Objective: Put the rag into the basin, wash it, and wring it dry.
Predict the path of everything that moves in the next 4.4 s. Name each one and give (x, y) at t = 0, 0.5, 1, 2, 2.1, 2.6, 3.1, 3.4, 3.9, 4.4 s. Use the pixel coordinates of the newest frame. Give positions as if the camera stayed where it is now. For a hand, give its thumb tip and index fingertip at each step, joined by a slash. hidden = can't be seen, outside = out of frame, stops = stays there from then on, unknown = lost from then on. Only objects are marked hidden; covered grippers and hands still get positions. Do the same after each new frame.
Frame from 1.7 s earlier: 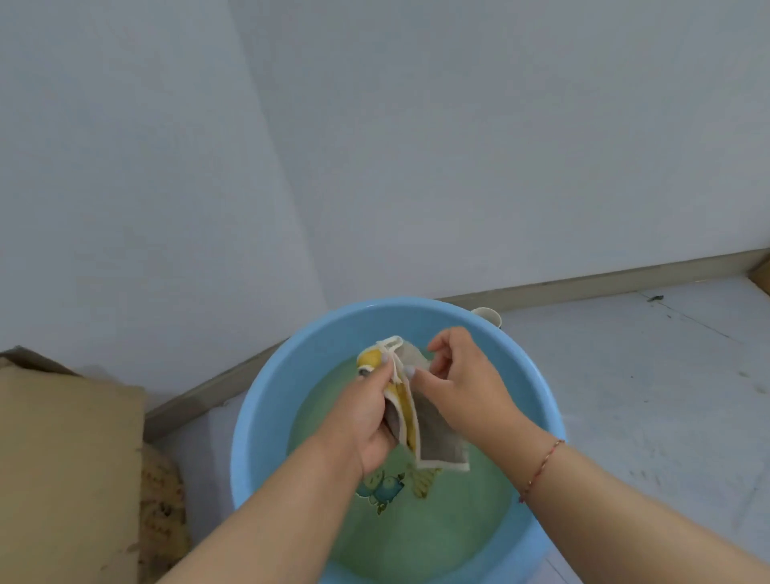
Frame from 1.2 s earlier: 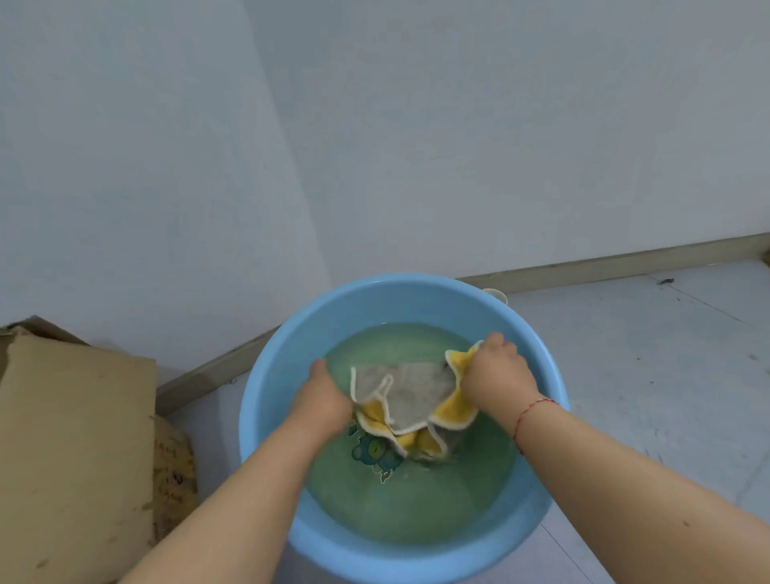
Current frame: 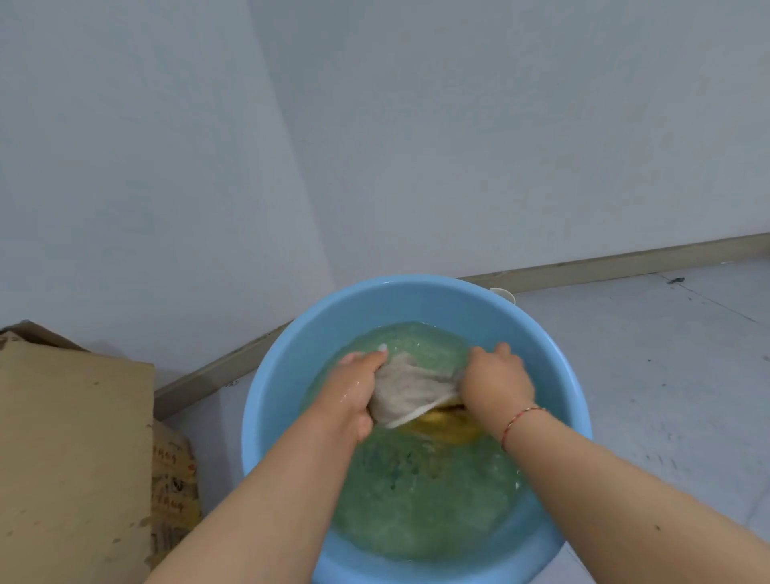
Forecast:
yellow and grey rag: (421, 397) (357, 390) (410, 392) (420, 363) (434, 362) (456, 413) (425, 413) (415, 397) (452, 428) (433, 415)
right hand: (477, 368)/(476, 361) (349, 395)/(351, 398) (430, 354)/(448, 379) (422, 345)/(406, 354) (402, 359)/(393, 363) (438, 442)/(434, 438) (437, 422)/(427, 398) (430, 394)/(425, 374) (432, 456)/(443, 461) (459, 429)/(440, 404)

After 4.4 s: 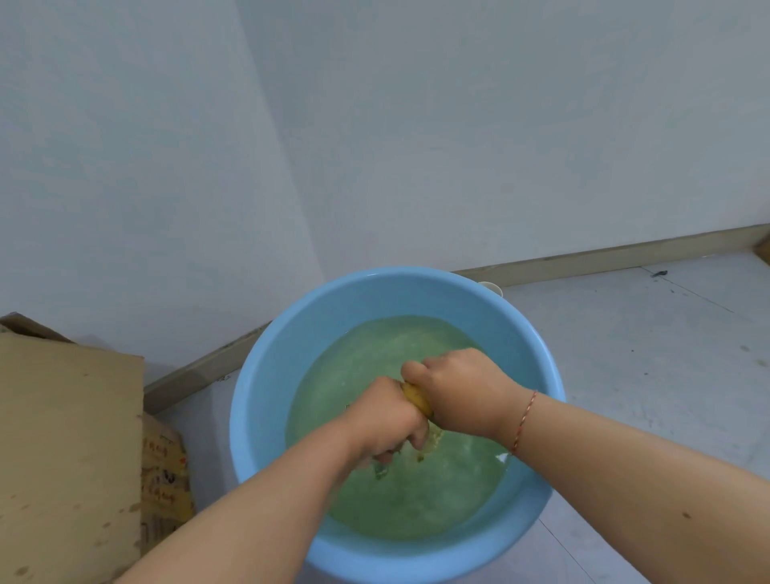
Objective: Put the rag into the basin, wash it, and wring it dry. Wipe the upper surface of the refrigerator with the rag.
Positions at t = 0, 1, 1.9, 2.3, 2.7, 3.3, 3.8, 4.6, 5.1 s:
yellow and grey rag: (416, 399) (397, 340) (414, 321) (467, 248) (581, 72) hidden hidden hidden hidden
left hand: (416, 442)/(407, 423) (390, 322)/(386, 317) (404, 262)/(434, 278) (394, 201)/(436, 210) (486, 17)/(510, 19) unknown
right hand: (442, 413)/(424, 389) (418, 317)/(412, 334) (433, 262)/(416, 270) (524, 154)/(483, 173) (653, 33)/(664, 16) unknown

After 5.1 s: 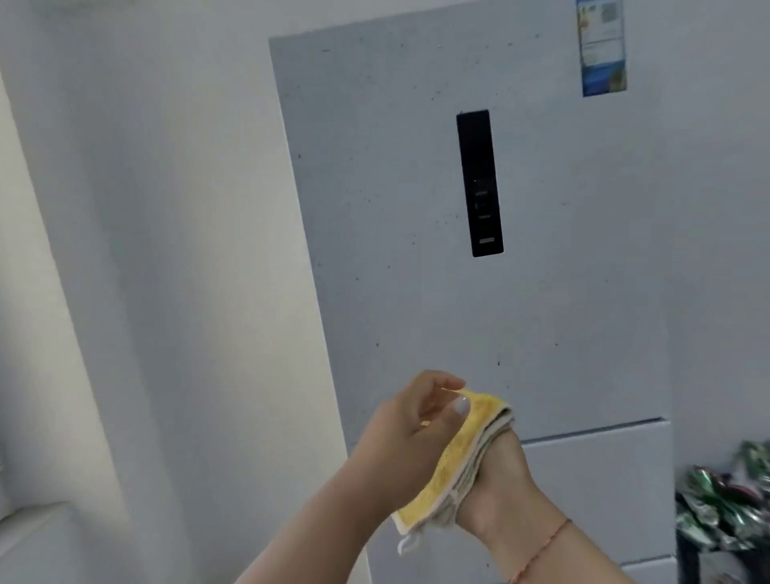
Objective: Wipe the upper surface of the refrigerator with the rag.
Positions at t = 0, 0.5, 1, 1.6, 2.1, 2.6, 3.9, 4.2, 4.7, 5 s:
yellow and grey rag: (463, 455) (541, 263) (596, 21) (489, 43) (323, 87) (430, 71) (331, 172) (356, 170) (532, 176) (434, 204)
left hand: (470, 398)/(468, 387) (365, 246)/(351, 213) (300, 159)/(277, 144) (294, 141)/(311, 144) (280, 144)/(321, 143) (280, 145)/(324, 148) (269, 154)/(307, 156) (278, 145)/(294, 141) (276, 168)/(284, 164) (267, 174)/(280, 170)
right hand: (450, 395)/(424, 395) (701, 209)/(697, 221) outside (444, 34)/outside (280, 104)/(272, 60) (401, 93)/(392, 45) (297, 201)/(286, 163) (330, 200)/(321, 163) (494, 170)/(526, 137) (390, 214)/(410, 172)

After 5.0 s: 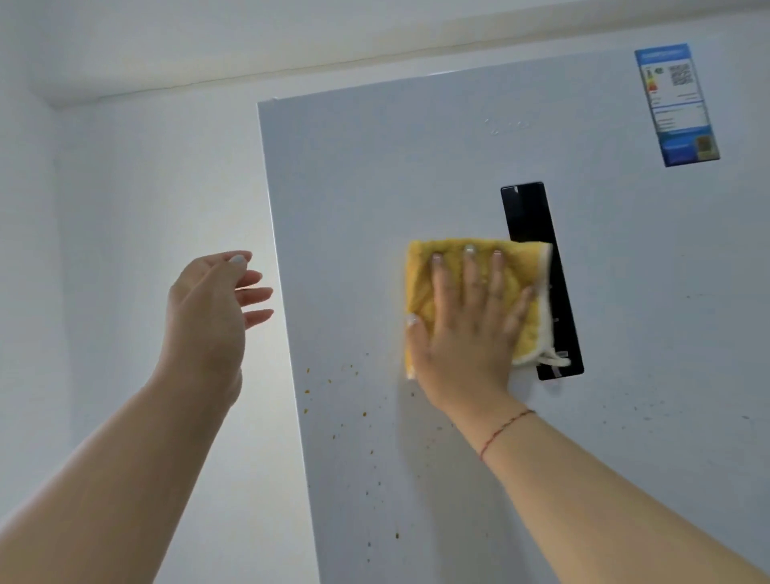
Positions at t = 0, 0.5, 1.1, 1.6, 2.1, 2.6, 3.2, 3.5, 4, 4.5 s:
yellow and grey rag: (479, 303) (346, 376) (575, 265) (652, 289) (619, 115) outside (627, 329) outside (610, 421) (534, 488)
left hand: (233, 262)/(254, 257) (251, 294)/(267, 280) (420, 231)/(426, 223) (517, 183)/(506, 164) (545, 161)/(530, 136) (517, 179)/(507, 162) (548, 207)/(532, 191) (521, 235)/(508, 218) (456, 266)/(463, 255) (494, 273)/(506, 267)
right hand: (415, 317)/(441, 259) (316, 443)/(293, 398) (528, 293)/(524, 235) (593, 289)/(607, 242) (569, 124)/(576, 67) (737, 215)/(764, 168) (596, 364)/(587, 298) (726, 340)/(761, 292) (553, 414)/(586, 365) (516, 531)/(486, 482)

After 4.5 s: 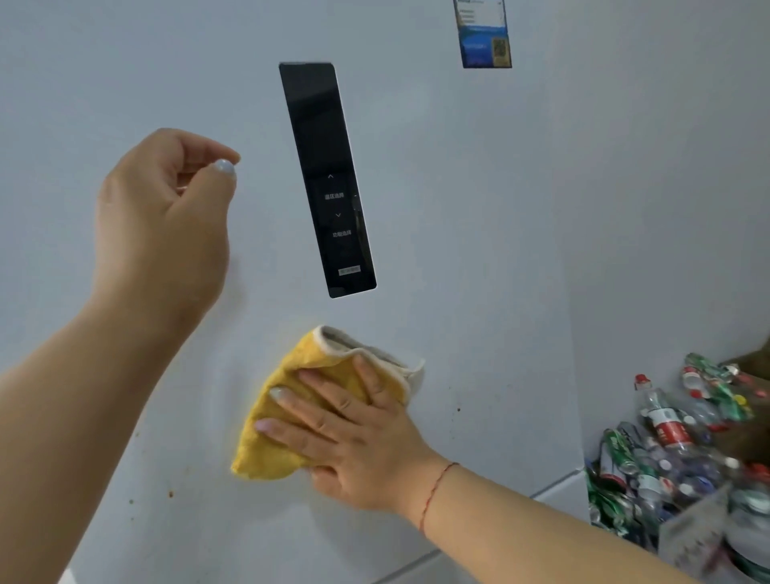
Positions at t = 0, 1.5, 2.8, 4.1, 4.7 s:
yellow and grey rag: (325, 403) (195, 395) (168, 542) (285, 559) outside
left hand: (218, 160)/(243, 155) outside/(46, 280) (33, 530)/(89, 511) outside/(96, 576) (226, 501)/(261, 493)
right hand: (305, 446)/(272, 408) (120, 433)/(151, 357) outside/(74, 564) (222, 575)/(257, 508) outside

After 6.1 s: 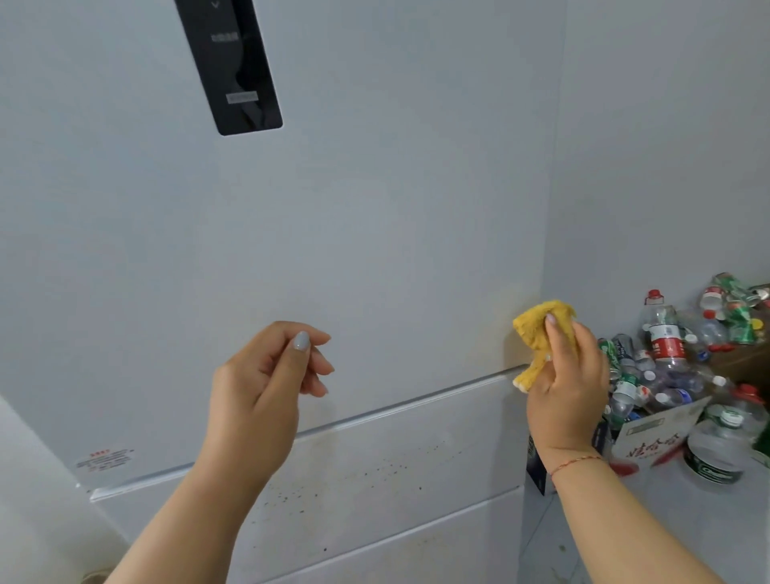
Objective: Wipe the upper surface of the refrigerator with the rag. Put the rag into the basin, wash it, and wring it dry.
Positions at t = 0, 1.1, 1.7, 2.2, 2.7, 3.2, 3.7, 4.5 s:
yellow and grey rag: (545, 340) (120, 465) outside hidden hidden hidden hidden hidden
left hand: (295, 339)/(329, 343) outside unknown
right hand: (554, 356)/(553, 317) (115, 496)/(110, 441) outside unknown

